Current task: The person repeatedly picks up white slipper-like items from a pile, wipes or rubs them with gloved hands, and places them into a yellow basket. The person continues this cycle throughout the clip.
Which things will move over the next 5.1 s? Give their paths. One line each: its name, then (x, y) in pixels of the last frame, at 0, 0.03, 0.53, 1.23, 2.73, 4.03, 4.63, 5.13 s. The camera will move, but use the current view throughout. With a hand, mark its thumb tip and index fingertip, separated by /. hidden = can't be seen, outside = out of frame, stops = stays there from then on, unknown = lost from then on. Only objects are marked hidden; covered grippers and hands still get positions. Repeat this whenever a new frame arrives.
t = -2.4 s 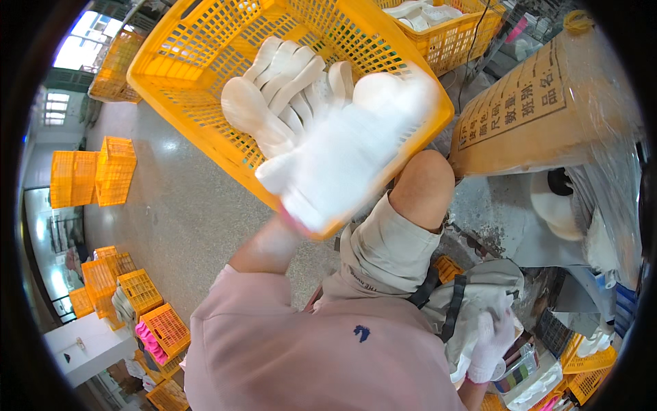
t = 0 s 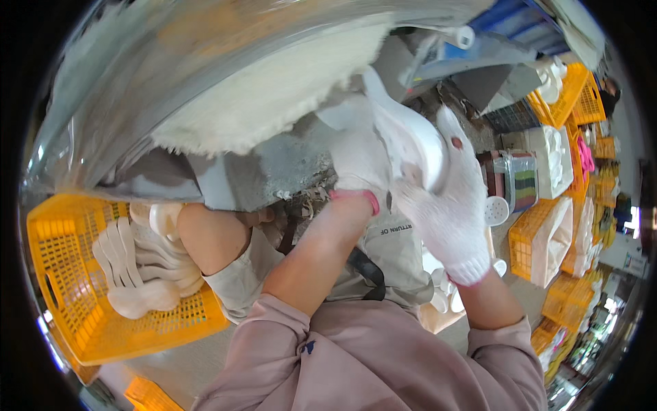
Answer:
white slipper sole: (409, 139) (405, 133) (350, 98) (373, 151) (294, 145) (327, 194) (293, 143) (328, 218)
left hand: (369, 118)/(359, 108) (368, 117)/(356, 104) (311, 125)/(310, 111) (355, 117)/(353, 109) (285, 120)/(298, 115) (286, 133)/(316, 123) (280, 126)/(282, 111) (299, 132)/(299, 120)
right hand: (397, 175)/(426, 113) (402, 169)/(435, 111) (358, 104)/(387, 77) (362, 144)/(367, 109) (302, 171)/(292, 153) (331, 266)/(337, 226) (275, 168)/(288, 136) (274, 190)/(284, 160)

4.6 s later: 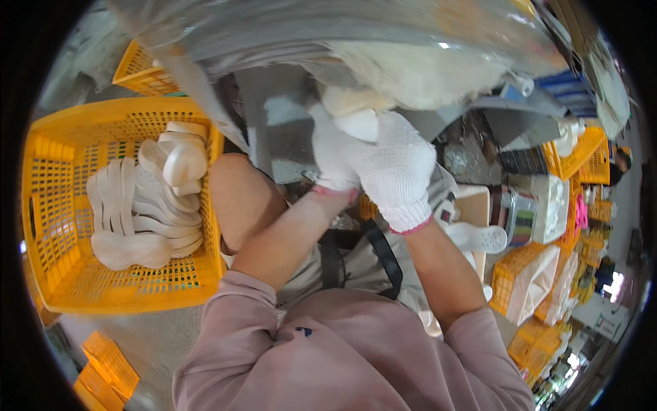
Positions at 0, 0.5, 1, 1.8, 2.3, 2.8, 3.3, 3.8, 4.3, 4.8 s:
white slipper sole: (357, 125) (375, 204) (359, 145) (482, 254) hidden hidden hidden hidden hidden hidden
white slipper sole: (131, 250) (131, 250) (131, 250) (131, 250) (148, 253) (429, 183) (453, 141) (373, 131) (405, 170) (425, 142)
left hand: (346, 106)/(346, 93) (365, 117)/(362, 106) (329, 89)/(361, 92) (156, 177)/(137, 186) (126, 224)/(114, 219) (401, 196)/(379, 156) (425, 119)/(417, 104) (350, 133)/(324, 119) (401, 143)/(400, 136) (411, 137)/(401, 127)
right hand: (341, 142)/(360, 116) (344, 162)/(352, 137) (375, 195)/(379, 161) (468, 268)/(469, 260) (437, 215)/(437, 197) (480, 228)/(482, 215) (469, 183)/(481, 160) (426, 103)/(425, 101) (425, 123)/(435, 117) (455, 174)/(473, 144)

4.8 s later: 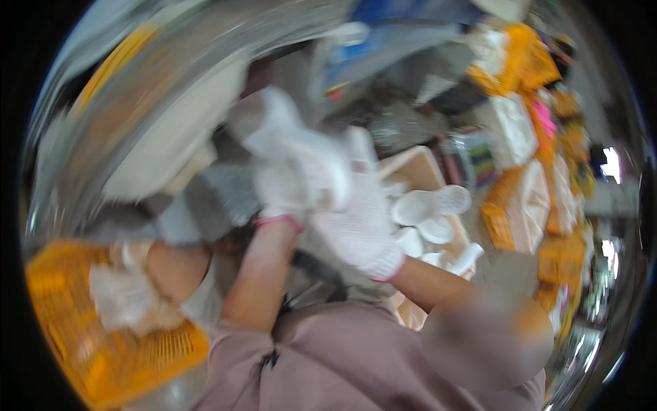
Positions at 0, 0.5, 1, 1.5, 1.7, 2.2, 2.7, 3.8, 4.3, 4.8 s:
white slipper sole: (300, 149) (257, 130) (289, 152) (232, 178) (236, 181) (236, 175) (269, 223) (233, 190) (220, 175) (245, 180)
left hand: (296, 147)/(286, 142) (238, 149)/(224, 150) (267, 121)/(270, 117) (226, 149)/(228, 140) (231, 151)/(233, 140) (244, 167)/(244, 158) (214, 151)/(251, 150) (204, 158)/(224, 148) (214, 160)/(229, 143) (217, 149)/(234, 146)
right hand: (313, 174)/(321, 132) (277, 117)/(290, 87) (291, 179)/(271, 126) (249, 209)/(232, 181) (243, 201)/(237, 183) (239, 209)/(244, 202) (239, 250)/(232, 210) (248, 228)/(249, 200) (209, 216)/(216, 175) (258, 241)/(256, 215)

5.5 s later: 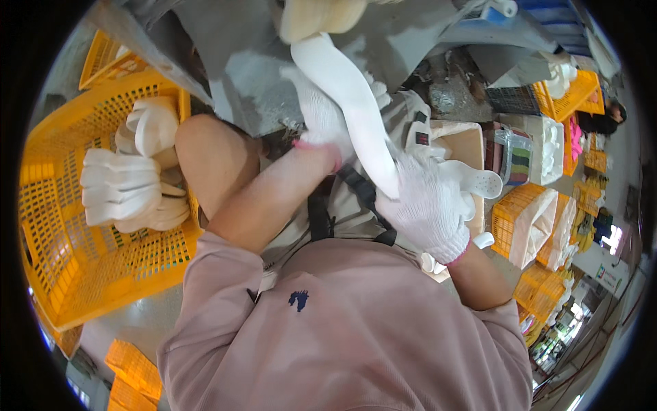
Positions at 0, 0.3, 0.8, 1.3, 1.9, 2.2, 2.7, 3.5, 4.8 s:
white slipper sole: (354, 108) (340, 60) (385, 122) hidden hidden hidden hidden hidden (466, 180)
white slipper sole: (121, 211) (121, 211) (121, 211) (125, 213) (152, 230) (309, 142) (443, 81) (383, 100) (414, 61)
left hand: (299, 65)/(355, 69) (304, 16)/(339, 22) (313, 47)/(344, 42) (93, 188)/(92, 209) (157, 237)/(136, 211) (278, 173)/(284, 135) (398, 43)/(397, 37) (374, 64)/(372, 58) (387, 39)/(389, 27)
right hand: (394, 191)/(392, 161) (329, 85)/(333, 72) (415, 169)/(407, 145) (460, 214)/(463, 202) (396, 156)/(391, 125) (410, 191)/(393, 161) (459, 132)/(481, 102) (390, 51)/(401, 37) (426, 90)/(451, 49)

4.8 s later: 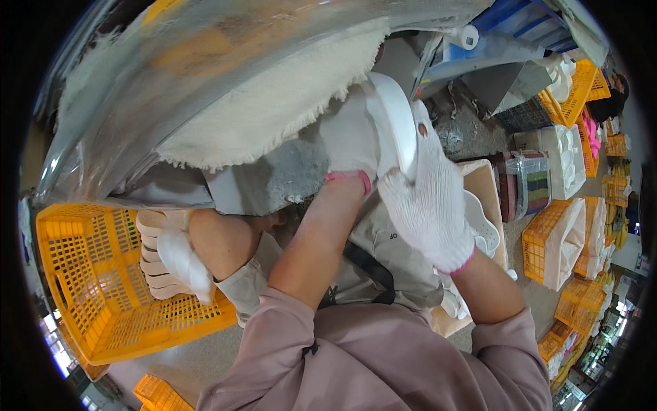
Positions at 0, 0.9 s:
white slipper sole: (392, 125) (333, 203)
left hand: (363, 106)/(363, 92) (280, 151)/(332, 137)
right hand: (394, 169)/(414, 113) (372, 255)/(348, 232)

